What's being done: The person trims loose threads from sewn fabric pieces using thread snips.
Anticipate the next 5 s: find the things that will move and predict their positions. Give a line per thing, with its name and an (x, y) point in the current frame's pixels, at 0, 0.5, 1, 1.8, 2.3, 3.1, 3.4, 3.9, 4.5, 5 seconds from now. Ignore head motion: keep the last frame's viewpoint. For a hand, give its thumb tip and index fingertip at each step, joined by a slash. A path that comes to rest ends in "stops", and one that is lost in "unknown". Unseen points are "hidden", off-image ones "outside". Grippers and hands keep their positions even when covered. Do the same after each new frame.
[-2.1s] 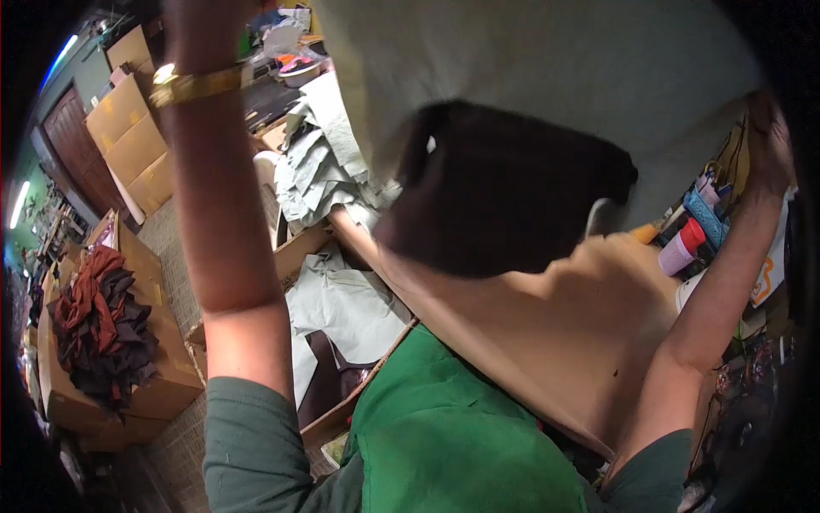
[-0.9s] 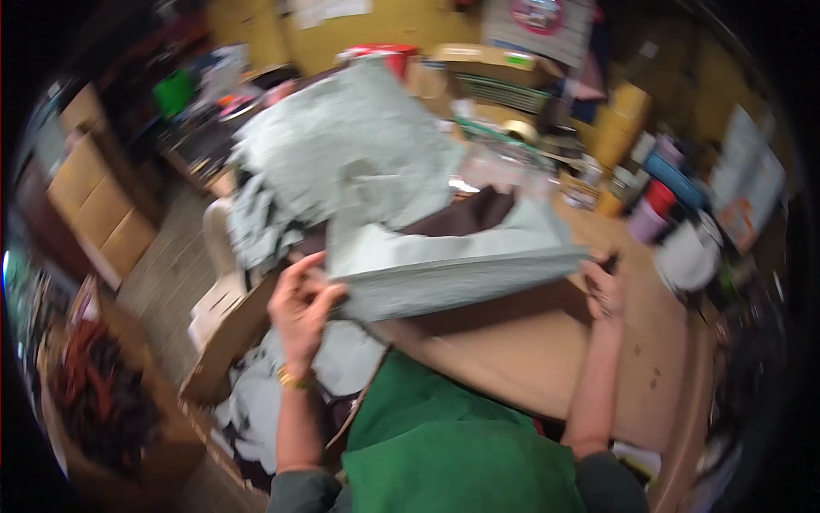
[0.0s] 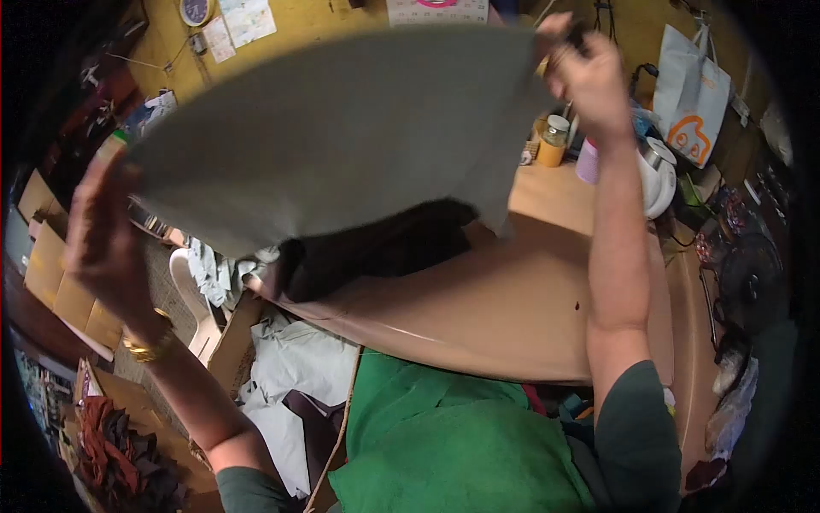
gray-green fabric piece with brown lining: (359, 147) (326, 120) (314, 253) (214, 136) (261, 167) stops
gray-green fabric piece with brown lining: (301, 372) (301, 372) (301, 372) (301, 372) (301, 372) (301, 372) (294, 373) (276, 361) (355, 245) (425, 283)
black thread snips: (577, 38) outside outside (345, 37) (387, 113) (436, 233) (435, 233) (434, 233) (543, 209) (508, 236)
left hand: (125, 181)/(115, 150) (137, 82)/(142, 76) (129, 266)/(133, 273) (210, 172)/(213, 170) (291, 260)/(285, 251) (341, 406)/(326, 385) (344, 397)/(345, 394) (219, 369)/(218, 364) (486, 368)/(483, 365) (414, 359)/(398, 318)
right hand: (539, 33)/(530, 36) outside (442, 22)/(432, 16) (329, 42)/(326, 50) (377, 121)/(381, 123) (429, 235)/(434, 232) (425, 234)/(436, 234) (427, 238)/(433, 234) (526, 198)/(518, 205) (523, 227)/(529, 234)

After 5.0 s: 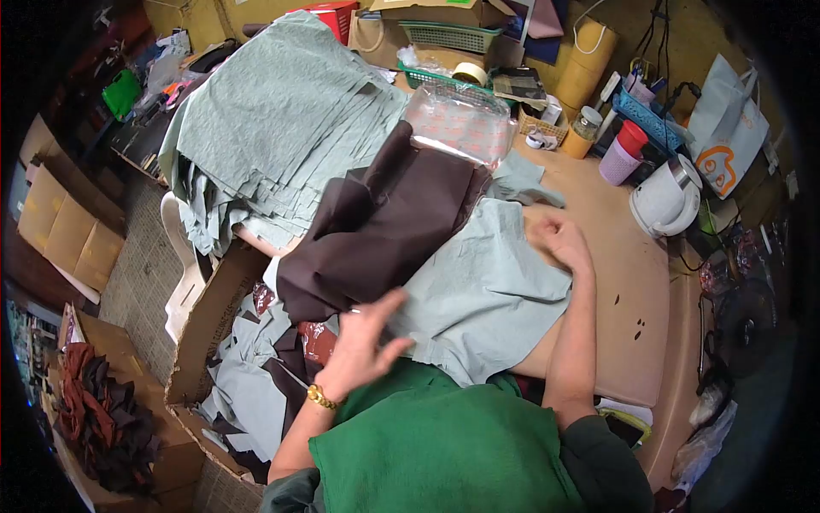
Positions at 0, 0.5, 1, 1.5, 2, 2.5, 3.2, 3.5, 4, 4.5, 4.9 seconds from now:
gray-green fabric piece with brown lining: (429, 256) (414, 251) (406, 221) (393, 207) (406, 247) (411, 282) (389, 276) (374, 226) (306, 99) (427, 223) (442, 226)
black thread snips: (529, 223) (460, 265) (329, 337) (404, 370) hidden hidden hidden outside (579, 10) (501, 145) (440, 242)
left hand: (409, 342)/(398, 295) (285, 285)/(249, 266) (320, 164)/(387, 155) (239, 234)/(225, 226) (332, 312)/(321, 301) (322, 275)/(288, 244) (248, 317)/(247, 318) (233, 268)/(229, 257) (316, 251)/(304, 230) (476, 334)/(477, 295) (479, 359)/(487, 354)
right hand: (542, 216)/(547, 224) (525, 188)/(534, 189) (338, 319)/(324, 311) (415, 364)/(392, 359) (445, 278)/(436, 259) (406, 193)/(408, 183) (387, 172)/(383, 161) (385, 32)/(388, 28) (554, 4)/(543, 7) (486, 244)/(475, 215) (424, 243)/(425, 253)

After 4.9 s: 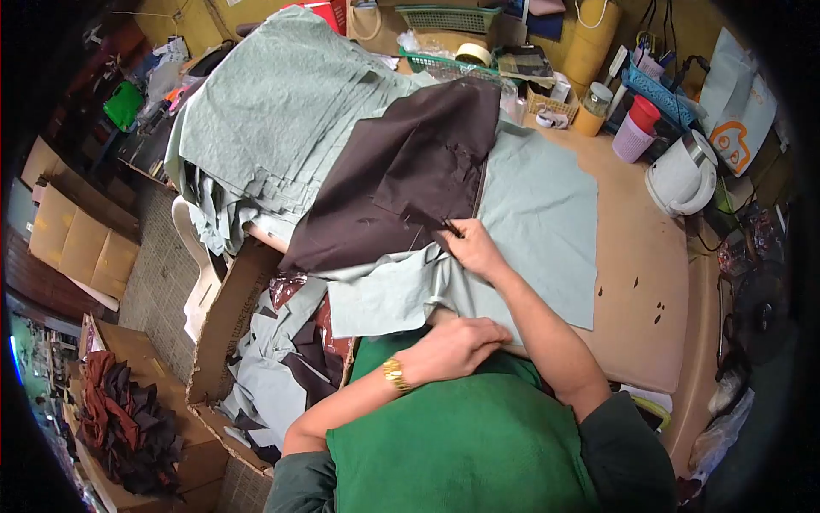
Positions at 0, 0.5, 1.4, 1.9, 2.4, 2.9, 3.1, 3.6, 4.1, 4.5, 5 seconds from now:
gray-green fabric piece with brown lining: (455, 212) (450, 210) (431, 211) (427, 226) (446, 214) (446, 219) (447, 219) (448, 224) (459, 230) (465, 230) (467, 231)
black thread snips: (452, 228) (455, 232) (465, 265) (470, 283) (479, 309) (469, 320) (468, 317) (473, 334) (515, 276) (492, 304) (501, 289)
left hand: (496, 348)/(504, 343) (421, 291)/(415, 278) (423, 300)/(409, 303) (412, 306)/(404, 309) (459, 306)/(450, 279) (453, 314)/(443, 275) (448, 315)/(440, 276) (445, 308)/(444, 295) (456, 322)/(465, 309) (463, 319)/(459, 272) (464, 326)/(468, 297)
right hand: (436, 230)/(437, 241) (433, 232)/(441, 250) (448, 200)/(439, 192) (454, 287)/(463, 266) (467, 311)/(461, 301) (466, 303)/(460, 293) (466, 297)/(463, 293) (466, 307)/(465, 303) (509, 285)/(515, 264) (472, 306)/(484, 281) (490, 297)/(499, 272)

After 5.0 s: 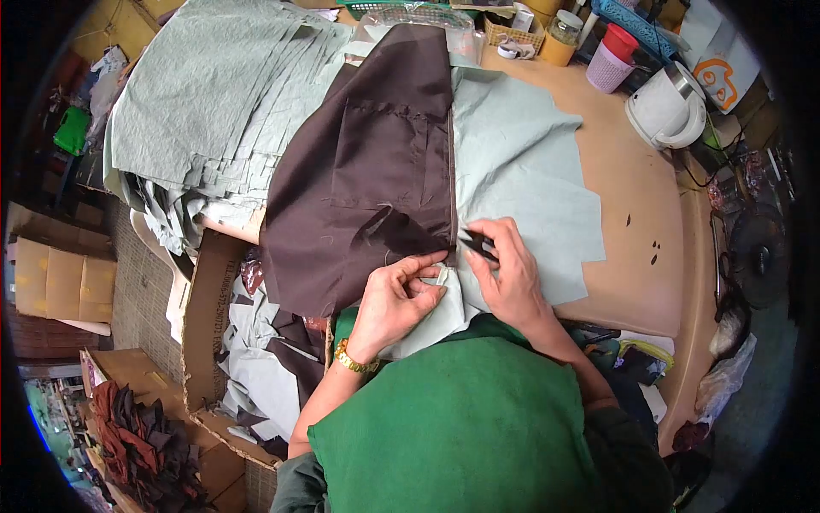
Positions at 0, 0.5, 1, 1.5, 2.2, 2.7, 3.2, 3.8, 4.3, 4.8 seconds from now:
gray-green fabric piece with brown lining: (429, 180) (429, 181) (427, 183) (427, 187) (420, 200) (424, 256) (411, 263) (385, 258) (385, 284) (382, 269)
black thread snips: (478, 244) (470, 272) (458, 273) (455, 273) (514, 275) (542, 161) (475, 238) (472, 214) (539, 44) (525, 4)
left hand: (441, 291)/(441, 256) (443, 291)/(440, 255) (440, 293)/(440, 256) (444, 299)/(440, 260) (387, 299)/(384, 293) (404, 260)/(426, 232) (457, 240)/(434, 203) (439, 132)/(424, 111) (426, 195)/(406, 183) (392, 238)/(368, 220)
right hand: (466, 254)/(473, 224) (472, 281)/(467, 262) (467, 275)/(461, 261) (472, 277)/(464, 269) (512, 282)/(503, 261) (523, 156)/(537, 158) (472, 240)/(476, 215) (416, 217)/(472, 117) (458, 59)/(458, 37) (466, 10)/(483, 7)

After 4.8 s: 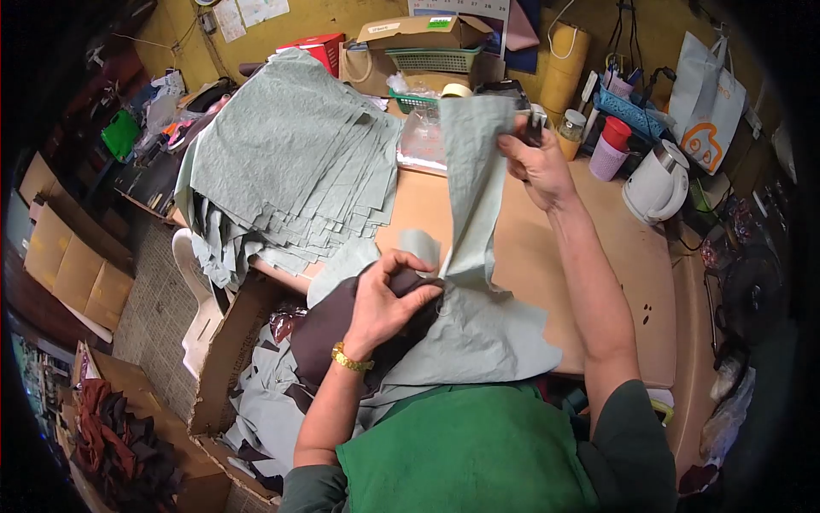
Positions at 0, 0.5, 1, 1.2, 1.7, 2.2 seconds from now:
black thread snips: (533, 130) (482, 158) (492, 270) (496, 270) (492, 286) (496, 293)
left hand: (436, 289)/(420, 275) (459, 311)/(454, 268) (459, 312)/(445, 255) (461, 312)/(449, 255) (453, 314)/(453, 277) (459, 265)/(468, 257)
right hand: (497, 135)/(508, 133) (451, 164)/(450, 153) (466, 269)/(469, 258) (471, 266)/(474, 255) (463, 292)/(471, 272) (463, 297)/(479, 288)

